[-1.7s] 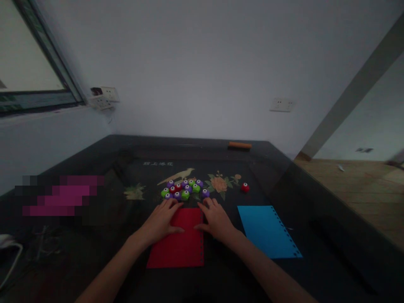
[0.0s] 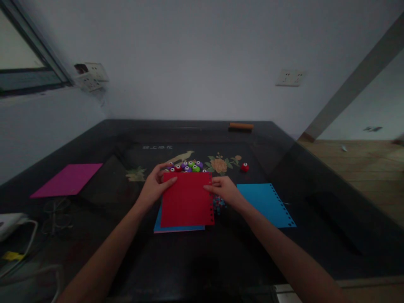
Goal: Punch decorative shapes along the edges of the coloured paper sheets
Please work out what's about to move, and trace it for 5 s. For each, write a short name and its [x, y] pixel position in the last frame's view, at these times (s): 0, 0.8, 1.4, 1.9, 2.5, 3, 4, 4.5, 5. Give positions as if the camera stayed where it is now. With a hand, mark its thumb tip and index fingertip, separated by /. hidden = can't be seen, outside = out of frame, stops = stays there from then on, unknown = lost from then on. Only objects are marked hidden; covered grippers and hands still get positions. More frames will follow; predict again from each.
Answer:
red paper sheet: [187, 199] [223, 177] [222, 171] [221, 172] [222, 175] [227, 180] [227, 178] [229, 181] [232, 177]
left hand: [177, 177]/[173, 166] [210, 191]/[210, 206] [207, 190]/[206, 206] [206, 191]/[206, 206] [209, 193]/[209, 208] [211, 197]/[211, 213] [209, 194]/[209, 206] [212, 197]/[210, 209] [197, 183]/[201, 190]
right hand: [203, 188]/[204, 190] [251, 178]/[244, 182] [241, 187]/[239, 188] [238, 191]/[239, 194] [238, 192]/[235, 192] [237, 194]/[234, 197] [241, 184]/[238, 197] [235, 198]/[230, 196] [237, 193]/[232, 190]

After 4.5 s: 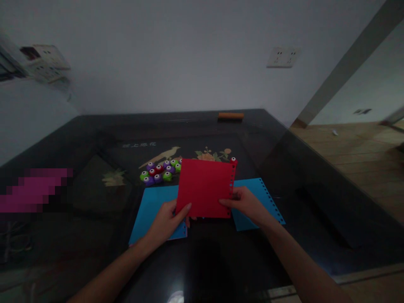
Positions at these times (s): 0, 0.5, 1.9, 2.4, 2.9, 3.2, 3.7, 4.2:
red paper sheet: [206, 189] [209, 182] [215, 176] [215, 174] [217, 172] [218, 170] [221, 168] [221, 165]
purple craft punch: [148, 181] [148, 181] [149, 181] [146, 178] [165, 185] [177, 192] [205, 206] [208, 215]
left hand: [192, 203]/[192, 216] [174, 188]/[180, 195] [149, 178]/[148, 177] [151, 180]/[146, 176] [174, 189]/[170, 181] [183, 195]/[182, 184] [211, 207]/[205, 200] [215, 224]/[212, 207]
right hand: [218, 202]/[214, 199] [220, 196]/[217, 192] [224, 190]/[221, 189] [225, 189]/[222, 187] [225, 188]/[222, 184] [226, 187]/[223, 184] [229, 185]/[226, 182] [227, 186]/[225, 188]

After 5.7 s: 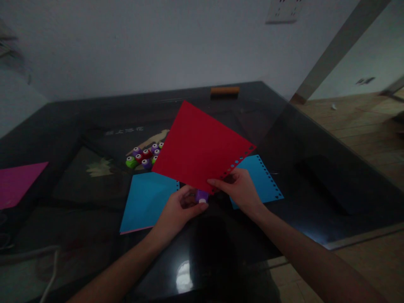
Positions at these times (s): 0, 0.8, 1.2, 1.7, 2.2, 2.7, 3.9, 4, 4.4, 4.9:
red paper sheet: [201, 149] [192, 155] [198, 161] [204, 171] stops
left hand: [208, 204]/[206, 189] [206, 202]/[205, 195] [206, 199]/[205, 195] [207, 200]/[204, 197] [207, 200]/[205, 199] [206, 199]/[205, 194] stops
right hand: [207, 181]/[207, 176] [204, 185]/[203, 179] [203, 184]/[204, 184] [201, 184]/[203, 184] [200, 184]/[202, 185] [201, 183]/[202, 184] [200, 183]/[200, 181] stops

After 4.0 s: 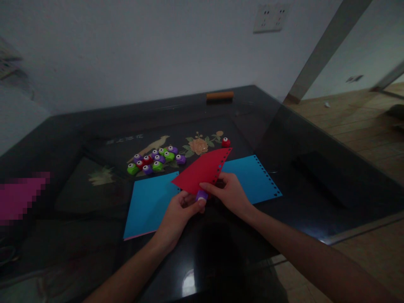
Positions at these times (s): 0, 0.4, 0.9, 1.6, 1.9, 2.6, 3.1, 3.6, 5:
red paper sheet: [201, 170] [201, 171] [202, 171] [202, 171] [202, 171] [202, 172] [202, 171] [202, 171] [200, 161]
left hand: [208, 199]/[205, 194] [207, 198]/[204, 197] [208, 198]/[205, 195] [206, 196]/[204, 196] [206, 196]/[204, 197] [207, 196]/[204, 196] [207, 197]/[205, 198] [206, 196]/[205, 190] [204, 195]/[200, 185]

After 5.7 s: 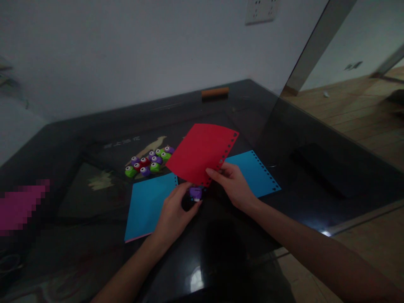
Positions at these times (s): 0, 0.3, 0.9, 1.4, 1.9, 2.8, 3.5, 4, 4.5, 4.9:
red paper sheet: [202, 153] [206, 152] [211, 146] [215, 144] [253, 118] [284, 118] [286, 116] [252, 137] [234, 150] [243, 159]
purple craft punch: [196, 194] [196, 194] [213, 207] [207, 206] [193, 190] hidden [222, 135] hidden hidden hidden
left hand: [197, 199]/[196, 184] [192, 199]/[200, 184] [213, 214]/[216, 198] [211, 213]/[209, 196] [197, 193]/[195, 183] unknown
right hand: [206, 170]/[201, 165] [209, 167]/[205, 163] [214, 162]/[212, 157] [219, 159]/[216, 153] [252, 134]/[249, 132] [284, 132]/[278, 130] [289, 131]/[282, 129] [275, 144]/[261, 140] [257, 151]/[252, 148] [262, 147]/[260, 145]

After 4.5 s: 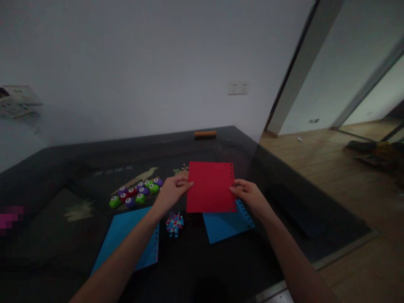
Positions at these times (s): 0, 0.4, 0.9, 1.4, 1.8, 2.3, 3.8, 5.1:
red paper sheet: [211, 187] [218, 195] [228, 196] [228, 211] stops
left hand: [195, 184]/[194, 184] [202, 191]/[200, 192] [196, 183]/[195, 189] [206, 207]/[207, 205] [219, 228]/[220, 208] [218, 232]/[219, 209] [218, 233]/[218, 208] [212, 220]/[210, 199]
right hand: [228, 189]/[227, 185] [233, 185]/[233, 183] [237, 185]/[238, 182] [231, 195]/[234, 194] [231, 196]/[233, 194] [230, 197]/[233, 194] [231, 197]/[233, 195] [235, 192]/[234, 190]

